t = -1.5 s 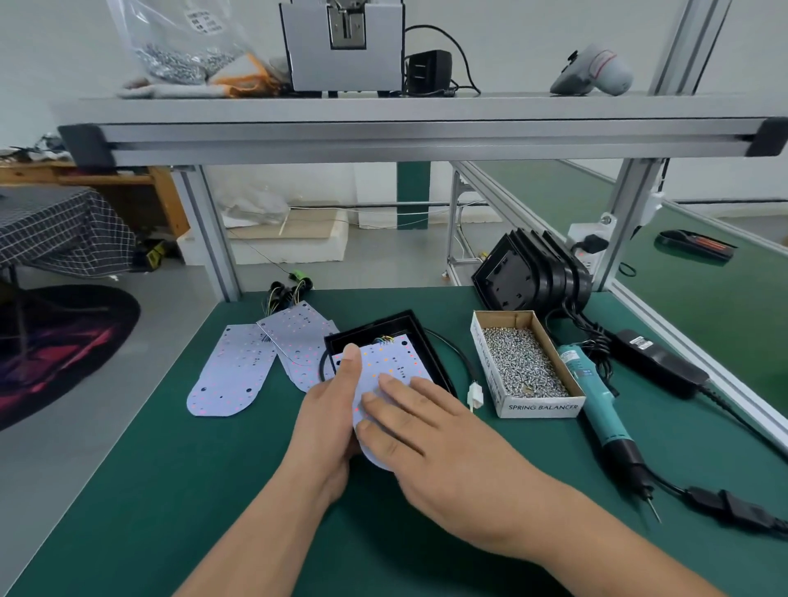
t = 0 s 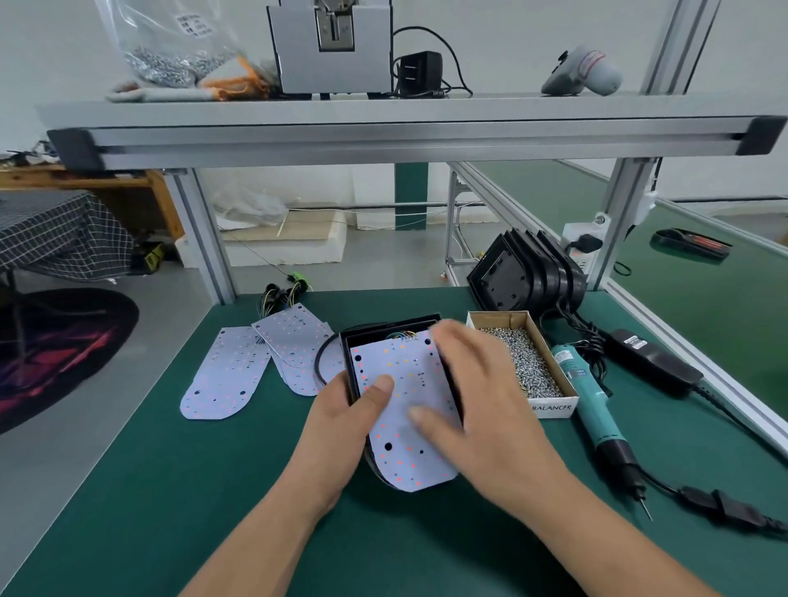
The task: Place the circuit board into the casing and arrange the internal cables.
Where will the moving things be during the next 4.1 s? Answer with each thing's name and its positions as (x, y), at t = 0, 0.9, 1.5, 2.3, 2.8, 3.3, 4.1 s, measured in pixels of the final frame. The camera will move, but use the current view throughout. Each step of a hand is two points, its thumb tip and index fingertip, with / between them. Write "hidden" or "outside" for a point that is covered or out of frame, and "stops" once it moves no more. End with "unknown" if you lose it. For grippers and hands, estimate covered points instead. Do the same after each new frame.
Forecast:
white LED circuit board: (404, 410) (412, 395) (427, 430) (421, 438) (411, 443) (363, 441) (373, 439)
black plastic casing: (401, 401) (411, 395) (429, 431) (423, 438) (414, 442) (375, 429) (384, 433)
black cable with white connector: (319, 357) (328, 354) (359, 335) (362, 335) (363, 335) (424, 337) (448, 430)
left hand: (387, 376)/(399, 369) (398, 378)/(408, 365) (412, 397)/(415, 384) (396, 375)/(391, 362) (388, 375)/(392, 373) (371, 372)/(399, 380) (360, 370)/(398, 375)
right hand: (414, 409)/(427, 336) (429, 430)/(433, 382) (444, 370)/(439, 357) (443, 373)/(436, 357) (439, 372)/(436, 362) (467, 362)/(450, 336) (444, 378)/(431, 382)

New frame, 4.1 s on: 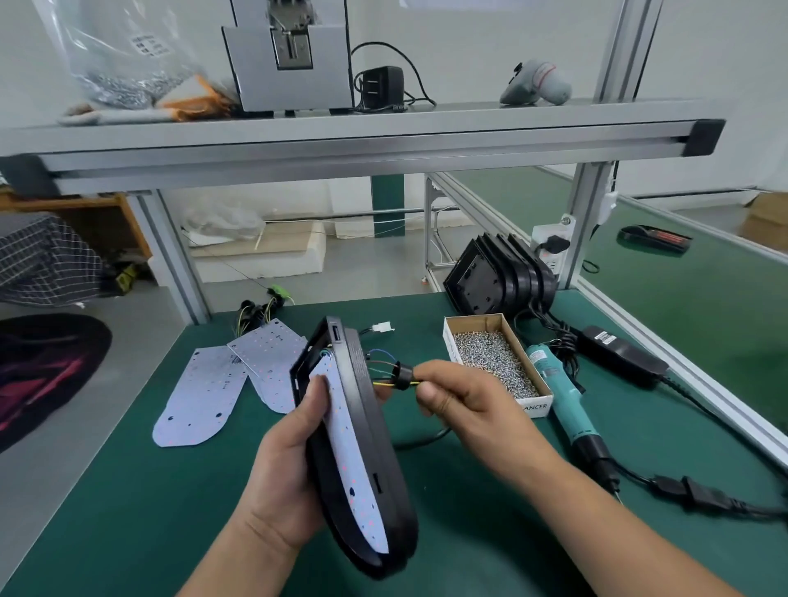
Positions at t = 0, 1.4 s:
white LED circuit board: (348, 455) (349, 473)
black plastic casing: (359, 448) (367, 463)
left hand: (331, 386)/(372, 388) (342, 399)/(389, 397)

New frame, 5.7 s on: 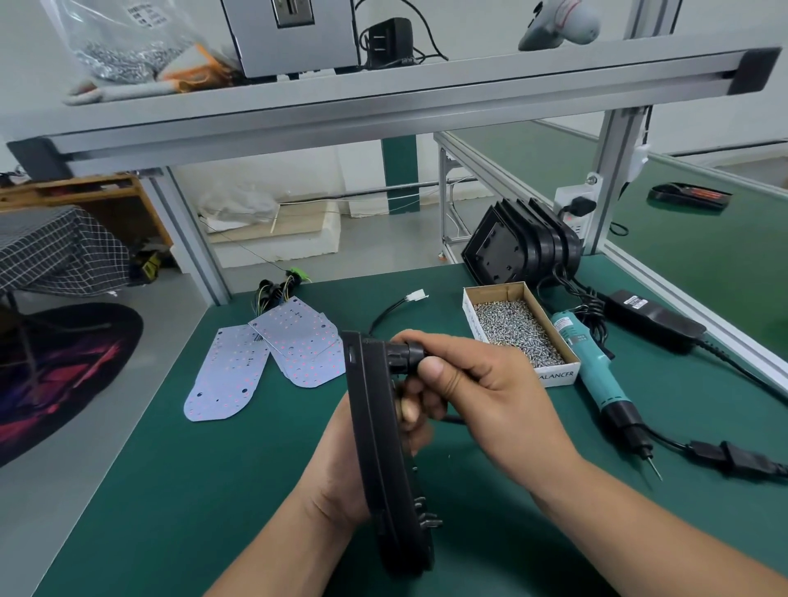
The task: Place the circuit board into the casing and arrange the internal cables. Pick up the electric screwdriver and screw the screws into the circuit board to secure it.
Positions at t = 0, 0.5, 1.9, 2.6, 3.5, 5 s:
white LED circuit board: hidden hidden (438, 456) (456, 454) (425, 453) (425, 453)
black plastic casing: (387, 453) (417, 440) (438, 455) (455, 452) (427, 451) (427, 451)
teal electric screwdriver: (601, 382) (601, 382) (601, 382) (601, 382) (605, 362) (574, 323)
black cable with white connector: (385, 313) (398, 303) (380, 338) (388, 346) (360, 355) (360, 355)
left hand: (397, 384)/(412, 391) (396, 370)/(417, 368) (410, 391)/(423, 382) (416, 388)/(428, 381) (348, 369)/(351, 365) (332, 384)/(333, 359)
right hand: (425, 365)/(398, 346) (421, 359)/(396, 342) (439, 354)/(434, 393) (440, 334)/(464, 380) (598, 371)/(615, 380) (566, 311)/(543, 315)

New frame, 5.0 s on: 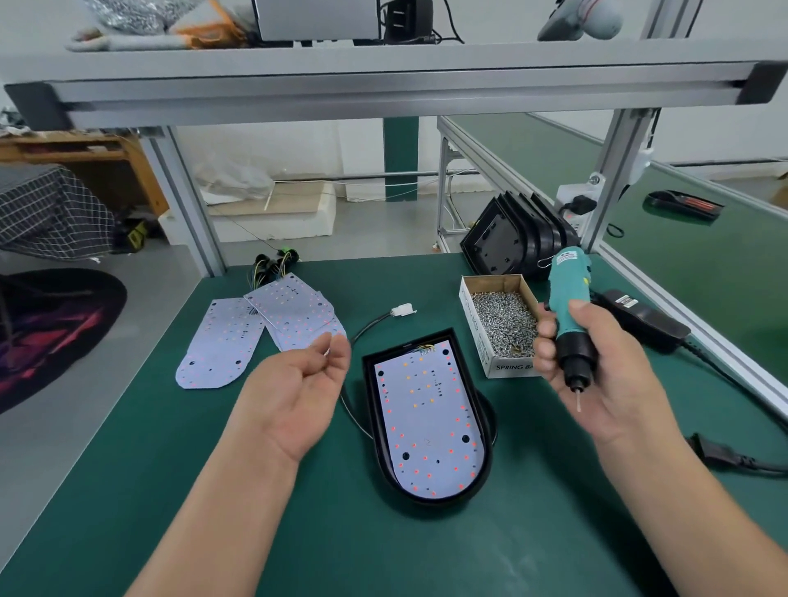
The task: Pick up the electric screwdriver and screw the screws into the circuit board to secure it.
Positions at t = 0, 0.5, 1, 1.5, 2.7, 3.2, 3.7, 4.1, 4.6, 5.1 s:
teal electric screwdriver: (573, 314) (550, 278) (540, 298) (546, 297) (592, 285) (592, 285) (593, 286) (583, 291) (566, 303) (546, 305)
small silver screw: hidden hidden hidden hidden (455, 391) (454, 391) (453, 390) (446, 379) (445, 386) (442, 414)
left hand: (329, 360)/(332, 336) (374, 356)/(384, 331) (333, 347)/(343, 321) (392, 348)/(403, 353) (447, 397)/(457, 389) (452, 395)/(456, 387) (451, 394)/(458, 387) (433, 393)/(442, 384) (450, 397)/(442, 372) (407, 378)/(366, 340)
right hand: (564, 303)/(541, 306) (511, 263)/(511, 260) (503, 290)/(500, 278) (526, 266)/(503, 265) (547, 264)/(548, 255) (542, 267)/(546, 256) (541, 265)/(546, 255) (543, 261)/(542, 272) (540, 268)/(534, 281) (500, 286)/(507, 283)

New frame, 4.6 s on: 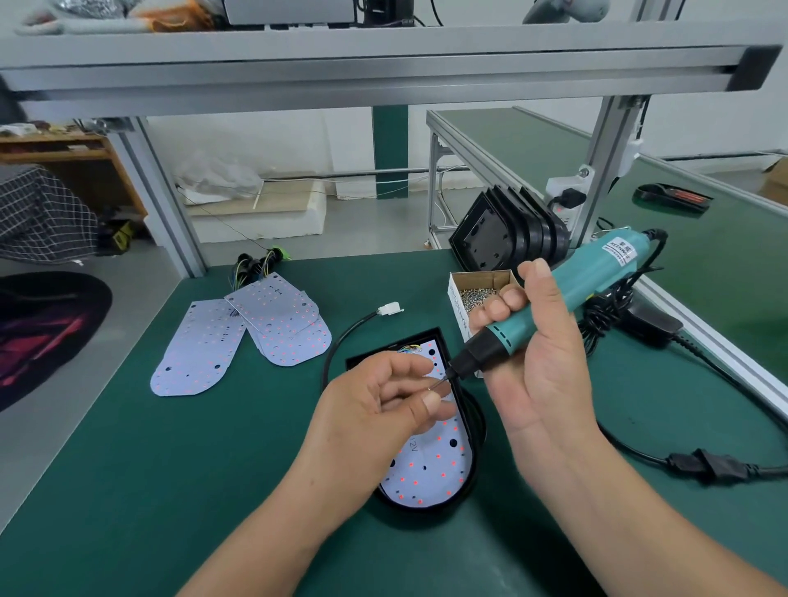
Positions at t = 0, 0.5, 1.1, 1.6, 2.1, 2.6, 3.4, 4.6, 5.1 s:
white LED circuit board: (428, 441) (413, 426) (402, 429) (400, 429) (396, 429) (406, 426) (432, 443) stops
black plastic casing: (428, 438) (413, 426) (403, 426) (401, 426) (398, 428) (407, 425) (432, 441) stops
teal electric screwdriver: (554, 299) (534, 300) (501, 305) (491, 309) (464, 317) (551, 274) (622, 295) (611, 284) (563, 280)
small silver screw: (432, 386) (428, 417) (422, 448) (420, 453) (414, 461) (429, 477) stops
left hand: (435, 399)/(427, 373) (391, 380)/(349, 341) (388, 386)/(356, 367) (389, 384)/(362, 367) (390, 383)/(359, 369) (393, 381)/(365, 366) (487, 316)/(483, 323) (416, 285)/(424, 280) (408, 406)/(411, 415)
right hand: (527, 262)/(521, 276) (486, 282)/(493, 278) (443, 315)/(446, 301) (430, 329)/(433, 312) (398, 359)/(406, 348) (479, 287)/(474, 270) (602, 264)/(596, 268) (608, 250)/(579, 252) (549, 247)/(531, 250)

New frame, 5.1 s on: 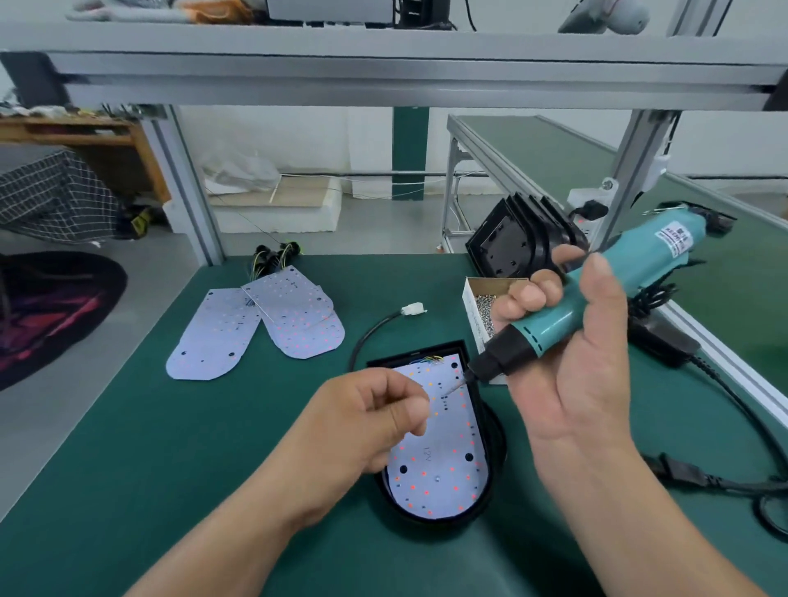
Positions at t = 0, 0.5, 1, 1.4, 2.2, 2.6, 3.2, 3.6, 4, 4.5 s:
teal electric screwdriver: (589, 292) (573, 299) (571, 300) (568, 297) (562, 292) (553, 315) (590, 302) (595, 292) (575, 291) (520, 280)
small silver screw: hidden (436, 414) (438, 414) (438, 417) (436, 414) (440, 405) (466, 379) (467, 383) (465, 389) hidden
left hand: (423, 407)/(424, 416) (433, 425)/(442, 426) (435, 430)/(442, 431) (433, 429)/(439, 436) (432, 425)/(435, 429) (436, 415)/(444, 416) (410, 368)/(381, 357) (429, 390)/(390, 382) stops
right hand: (576, 257)/(557, 259) (539, 276)/(530, 273) (536, 278)/(526, 275) (527, 279)/(518, 274) (514, 279)/(503, 273) (533, 279)/(521, 291) (573, 266)/(559, 276) (560, 269)/(558, 278) (531, 275)/(531, 281) (469, 290)/(464, 284)

